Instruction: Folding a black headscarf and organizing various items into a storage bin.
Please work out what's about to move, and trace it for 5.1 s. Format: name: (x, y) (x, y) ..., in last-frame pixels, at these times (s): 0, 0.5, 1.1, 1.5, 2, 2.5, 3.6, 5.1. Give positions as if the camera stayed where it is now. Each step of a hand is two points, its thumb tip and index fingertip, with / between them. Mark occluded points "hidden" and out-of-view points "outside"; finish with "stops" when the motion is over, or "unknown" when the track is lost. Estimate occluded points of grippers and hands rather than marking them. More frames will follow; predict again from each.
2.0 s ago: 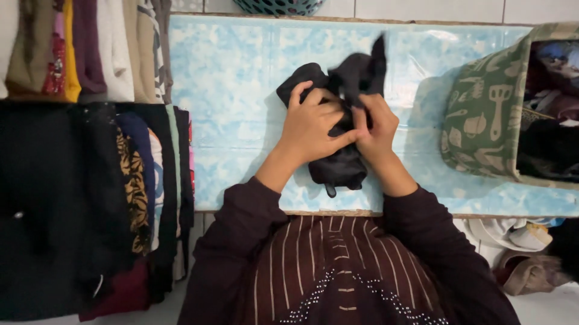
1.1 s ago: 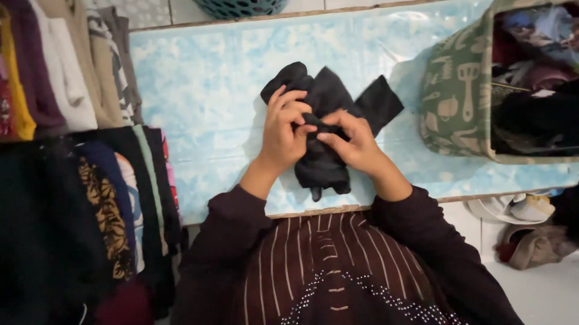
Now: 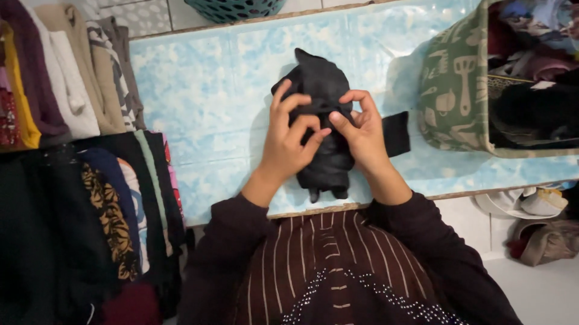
black headscarf: (321, 126) (325, 131) (328, 126) (324, 128) (313, 127) (325, 130) (335, 161) (326, 163)
left hand: (330, 132)/(316, 127) (332, 135)/(320, 132) (339, 146)/(326, 130) (320, 143)/(312, 143) (315, 166)/(306, 164) (294, 163)/(285, 148) (277, 201)/(277, 191) (221, 137)/(258, 147)
right hand: (333, 116)/(343, 101) (340, 125)/(349, 114) (345, 120)/(339, 133) (335, 121)/(338, 124) (328, 125)/(336, 125) (347, 122)/(355, 121) (383, 157)/(385, 152) (386, 170)/(389, 164)

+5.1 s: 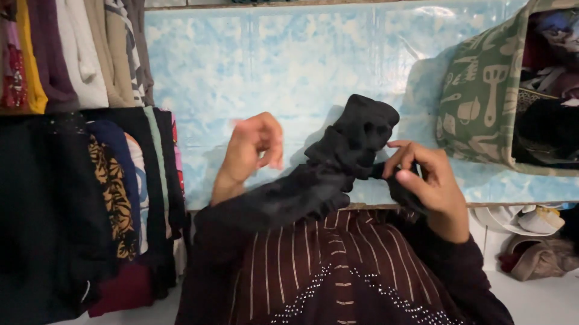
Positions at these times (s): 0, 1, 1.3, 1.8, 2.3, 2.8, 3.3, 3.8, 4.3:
black headscarf: (339, 162) (349, 157) (351, 157) (345, 157) (348, 155) (349, 144) (342, 161) (339, 164) (345, 156)
left hand: (236, 126)/(271, 139) (318, 164)/(329, 160) (312, 192)/(296, 183) (355, 145)/(356, 121) (351, 145)/(348, 122) (357, 172)/(368, 132) (333, 154)/(337, 141) (333, 151)/(330, 133) (332, 137)/(323, 124)
right hand: (402, 175)/(404, 169) (410, 149)/(410, 148) (402, 143)/(403, 139) (364, 158)/(362, 140) (372, 141)/(375, 122) (363, 151)/(364, 120) (357, 166)/(355, 157) (353, 157)/(346, 148) (366, 147)/(357, 136)

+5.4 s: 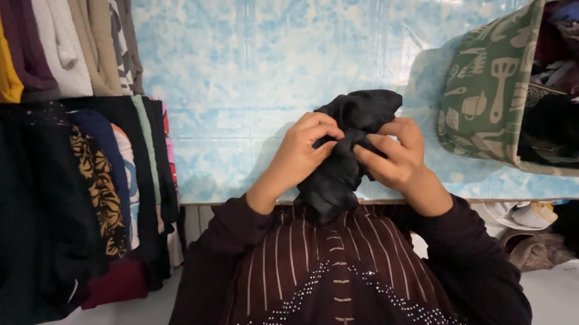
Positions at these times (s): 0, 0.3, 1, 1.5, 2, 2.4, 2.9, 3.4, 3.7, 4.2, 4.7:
black headscarf: (344, 153) (343, 153) (347, 154) (353, 153) (361, 160) (361, 152) (361, 157) (354, 155) stops
left hand: (336, 147)/(337, 136) (331, 152)/(329, 150) (328, 182)/(339, 159) (317, 180)/(311, 142) (309, 169)/(322, 156) (289, 168)/(296, 168) (319, 193)/(333, 175) (356, 167)/(357, 138) (338, 166)/(344, 151) (358, 174)/(350, 149) (348, 156)/(334, 150)
right hand: (358, 152)/(356, 148) (357, 165)/(358, 154) (422, 144)/(422, 143) (392, 159)/(388, 130) (396, 174)/(403, 158) (410, 154)/(426, 156) (438, 174)/(428, 178) (380, 153)/(380, 132) (368, 145)/(375, 128) (346, 163)/(352, 128) (383, 139)/(382, 123)

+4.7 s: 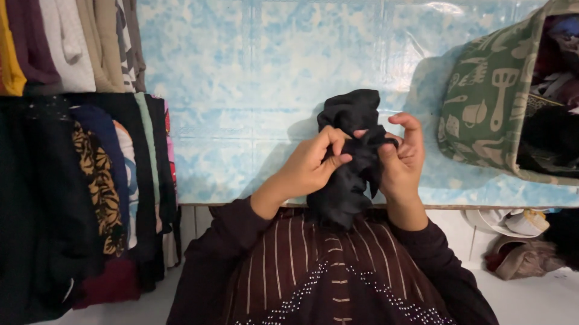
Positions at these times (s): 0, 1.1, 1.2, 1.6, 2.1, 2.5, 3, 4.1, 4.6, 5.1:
black headscarf: (353, 155) (352, 145) (350, 145) (354, 145) (354, 137) (352, 138) (353, 139) (375, 149) (369, 145) (353, 133)
left hand: (351, 158)/(338, 152) (351, 147)/(358, 137) (351, 149)/(356, 140) (345, 138)/(343, 145) (335, 130)/(331, 134) (333, 128)/(332, 134) (331, 131)/(328, 135) (362, 154)/(360, 146) (345, 166)/(344, 142) (320, 144)/(316, 146)
right hand: (386, 143)/(385, 127) (370, 157)/(372, 157) (369, 157)/(370, 159) (363, 158)/(361, 156) (357, 160)/(358, 155) (376, 158)/(376, 158) (391, 163)/(392, 160) (394, 128)/(407, 131) (381, 171)/(409, 157) (398, 125)/(395, 129)

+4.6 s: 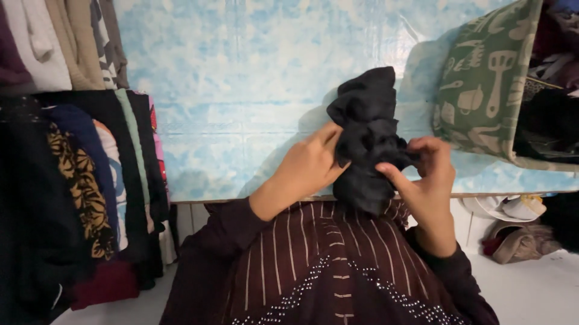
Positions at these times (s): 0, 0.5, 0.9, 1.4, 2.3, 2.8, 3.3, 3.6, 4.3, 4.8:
black headscarf: (368, 141) (351, 128) (316, 125) (165, 85) (163, 92) stops
black sock with white tag: (549, 116) (549, 116) (549, 116) (549, 116) (339, 171) (337, 135) (329, 118) (330, 73) stops
colorful printed folded cloth: outside outside outside outside outside outside outside outside outside (341, 140)
left hand: (344, 161)/(343, 136) (318, 138)/(314, 141) (313, 170)/(272, 111) (243, 113)/(244, 95) (372, 161)/(357, 151) (295, 104)/(293, 90) (268, 93)/(262, 83) (298, 105)/(273, 65) (350, 143)/(347, 104) (344, 149)/(326, 116)
right hand: (381, 166)/(409, 151) (399, 117)/(395, 121) (360, 130)/(334, 103) (526, 164)/(556, 135) (389, 177)/(399, 160) (396, 144)/(390, 140) (411, 125)/(410, 114) (509, 136)/(511, 129) outside (365, 161)/(371, 128)

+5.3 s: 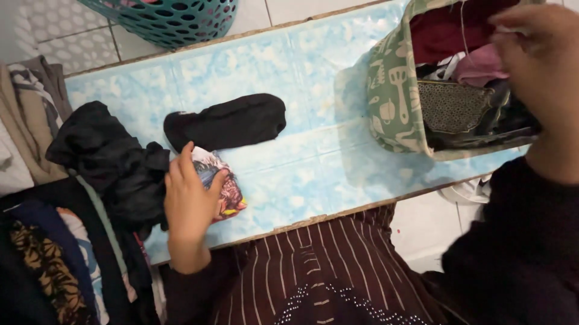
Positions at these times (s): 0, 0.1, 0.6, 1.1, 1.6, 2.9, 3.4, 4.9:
colorful printed folded cloth: (215, 183) (218, 182) (200, 184) stops
maroon glove: (448, 29) (448, 29) (525, 27) (330, 196) (305, 127) stops
green utensil-print storage bin: (461, 77) (461, 77) (461, 77) (461, 77) (461, 77) (387, 126) (385, 131) (389, 132)
flat black patterned box: (458, 108) (458, 108) (458, 108) (458, 108) (458, 108) (501, 109) (547, 111) (431, 44)
left hand: (224, 172)/(192, 144) (227, 168)/(198, 137) (261, 170)/(251, 141) (318, 201)/(310, 153) (315, 169)/(295, 126) (338, 190)/(358, 160) (335, 199)/(352, 189) (333, 189)/(362, 170)
right hand: (499, 53)/(502, 33) (458, 66)/(465, 26) (510, 59)/(508, 47) (349, 195)/(340, 165) (431, 132)/(428, 115) (502, 119)/(501, 112) (539, 43)/(536, 34) unknown

